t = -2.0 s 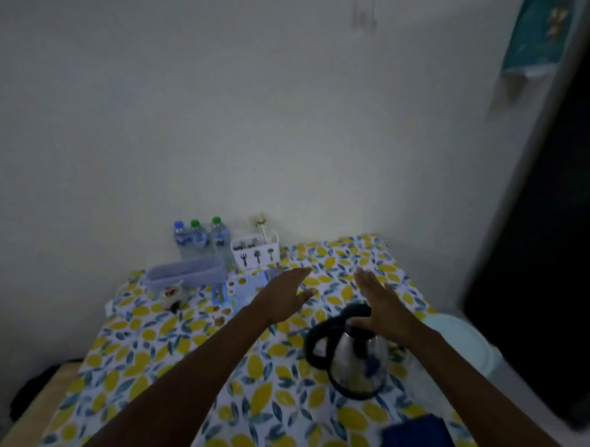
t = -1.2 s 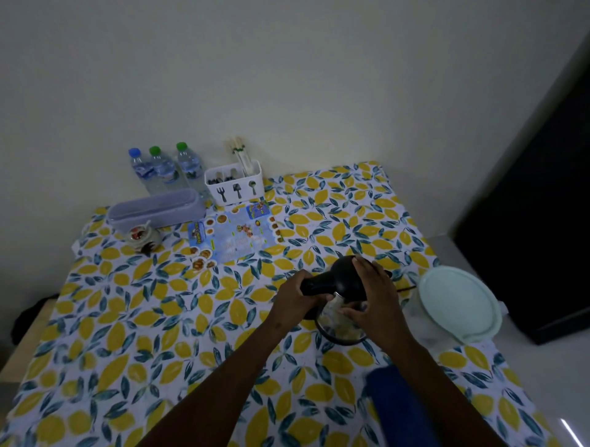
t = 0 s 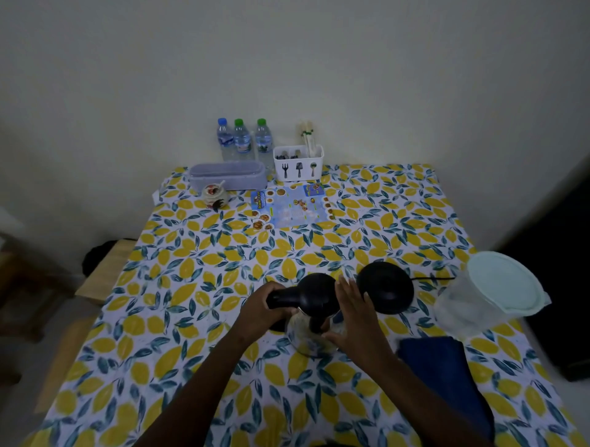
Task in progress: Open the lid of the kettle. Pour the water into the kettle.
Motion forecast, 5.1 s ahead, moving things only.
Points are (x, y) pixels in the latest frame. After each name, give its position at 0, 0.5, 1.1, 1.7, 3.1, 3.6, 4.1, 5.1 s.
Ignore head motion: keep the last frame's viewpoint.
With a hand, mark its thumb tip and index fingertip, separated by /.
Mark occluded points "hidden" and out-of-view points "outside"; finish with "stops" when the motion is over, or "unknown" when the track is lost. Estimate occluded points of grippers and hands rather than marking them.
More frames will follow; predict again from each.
clear plastic pitcher with mint lid: (488, 295) (488, 295) (488, 295) (488, 295) (485, 295) (463, 290) (404, 283) (381, 267)
left hand: (298, 308)/(289, 298) (330, 293)/(314, 269) (267, 284)/(275, 270) (309, 299)/(307, 274) (518, 316)/(514, 279) (499, 303)/(485, 262) (421, 289)/(399, 252) (381, 276)/(350, 245)
right hand: (318, 333)/(337, 281) (329, 336)/(347, 289) (325, 336)/(347, 289) (338, 355)/(362, 314) (533, 286)/(525, 292) (510, 269)/(514, 275) (417, 241)/(424, 246) (368, 222)/(378, 221)

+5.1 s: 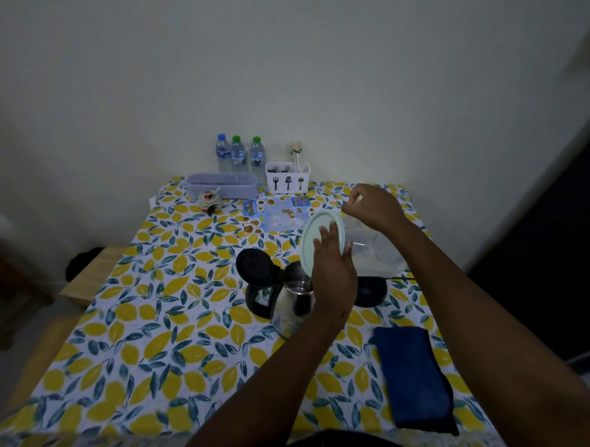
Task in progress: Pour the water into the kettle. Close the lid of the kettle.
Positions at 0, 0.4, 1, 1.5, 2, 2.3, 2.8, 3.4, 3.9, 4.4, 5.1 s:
clear plastic pitcher with mint lid: (354, 246) (354, 245) (353, 246) (352, 245) (351, 251) (356, 262) (416, 282) (438, 281) (450, 280) stops
left hand: (351, 243)/(328, 226) (350, 242)/(327, 227) (347, 243)/(324, 227) (345, 243)/(323, 227) (352, 246)/(336, 228) (372, 258)/(361, 236) (449, 284)/(444, 258) (475, 291)/(470, 265) (478, 287)/(472, 268) (384, 297)/(383, 283) (263, 268)/(242, 246)
right hand: (343, 208)/(352, 208) (342, 207)/(352, 207) (341, 209)/(348, 207) (340, 208)/(349, 207) (352, 213)/(360, 214) (379, 227)/(384, 232) (459, 263)/(459, 268) (484, 271)/(480, 271) (498, 276)/(496, 272) (406, 308)/(430, 283) (302, 311)/(334, 272)

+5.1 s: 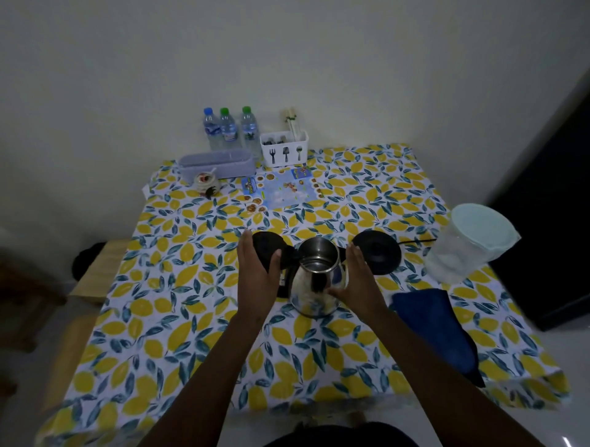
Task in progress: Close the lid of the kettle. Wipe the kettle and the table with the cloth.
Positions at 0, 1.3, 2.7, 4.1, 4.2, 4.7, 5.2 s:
steel electric kettle with black lid and handle: (315, 277) (316, 279) (318, 278) (314, 275) (314, 275) (316, 274) (314, 265)
dark blue cloth: (438, 332) (438, 332) (361, 269) (321, 295) (318, 290) (319, 316) (349, 306)
left hand: (279, 251)/(253, 231) (359, 259)/(356, 246) (337, 252)/(327, 238) (320, 256)/(311, 233) (315, 253)/(309, 234) (304, 264)/(293, 253) (295, 255)/(281, 256)
right hand: (322, 289)/(350, 245) (362, 297)/(374, 261) (356, 250)/(349, 239) (311, 292)/(343, 276) (301, 288)/(341, 274) (321, 311)/(338, 299) (351, 303)/(359, 284)

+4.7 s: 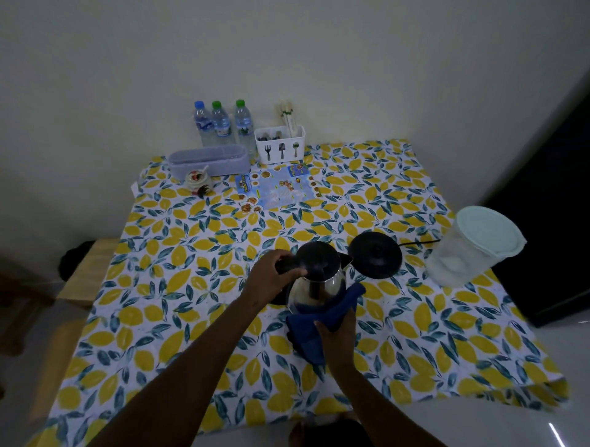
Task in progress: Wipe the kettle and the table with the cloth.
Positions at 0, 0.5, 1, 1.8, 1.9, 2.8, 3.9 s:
steel electric kettle with black lid and handle: (315, 281) (313, 271) (300, 240) stops
dark blue cloth: (319, 326) (350, 313) (355, 301) (322, 302) (316, 315) (325, 345) (366, 309)
left hand: (304, 273)/(292, 261) (294, 263)/(279, 264) (283, 238)/(273, 240) (257, 339)/(250, 315) (255, 342)/(249, 317) (260, 342)/(252, 319) (280, 352)/(263, 328)
right hand: (322, 321)/(339, 307) (352, 312)/(360, 292) (337, 311)/(348, 287) (305, 321)/(302, 303) (300, 339)/(295, 319) (319, 361)/(310, 341) (354, 309)/(353, 291)

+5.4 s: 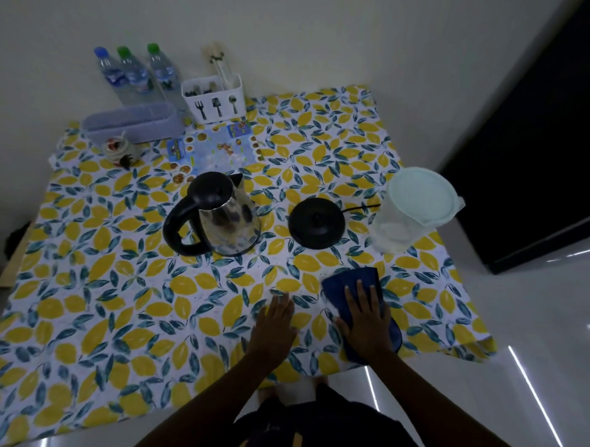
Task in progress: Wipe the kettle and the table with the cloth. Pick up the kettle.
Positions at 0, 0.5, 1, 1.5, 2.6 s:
steel electric kettle with black lid and handle: (221, 217) (221, 217) (219, 217) (226, 215) (313, 202)
dark blue cloth: (361, 311) (343, 284) stops
left hand: (296, 324)/(290, 296) (257, 277)/(249, 258) (188, 213)/(183, 205) (207, 211)/(194, 215) (300, 186)/(285, 185)
right hand: (336, 315)/(348, 291) (290, 278)/(293, 250) (210, 218)/(209, 175) (217, 214)/(217, 170) (311, 192)/(325, 156)

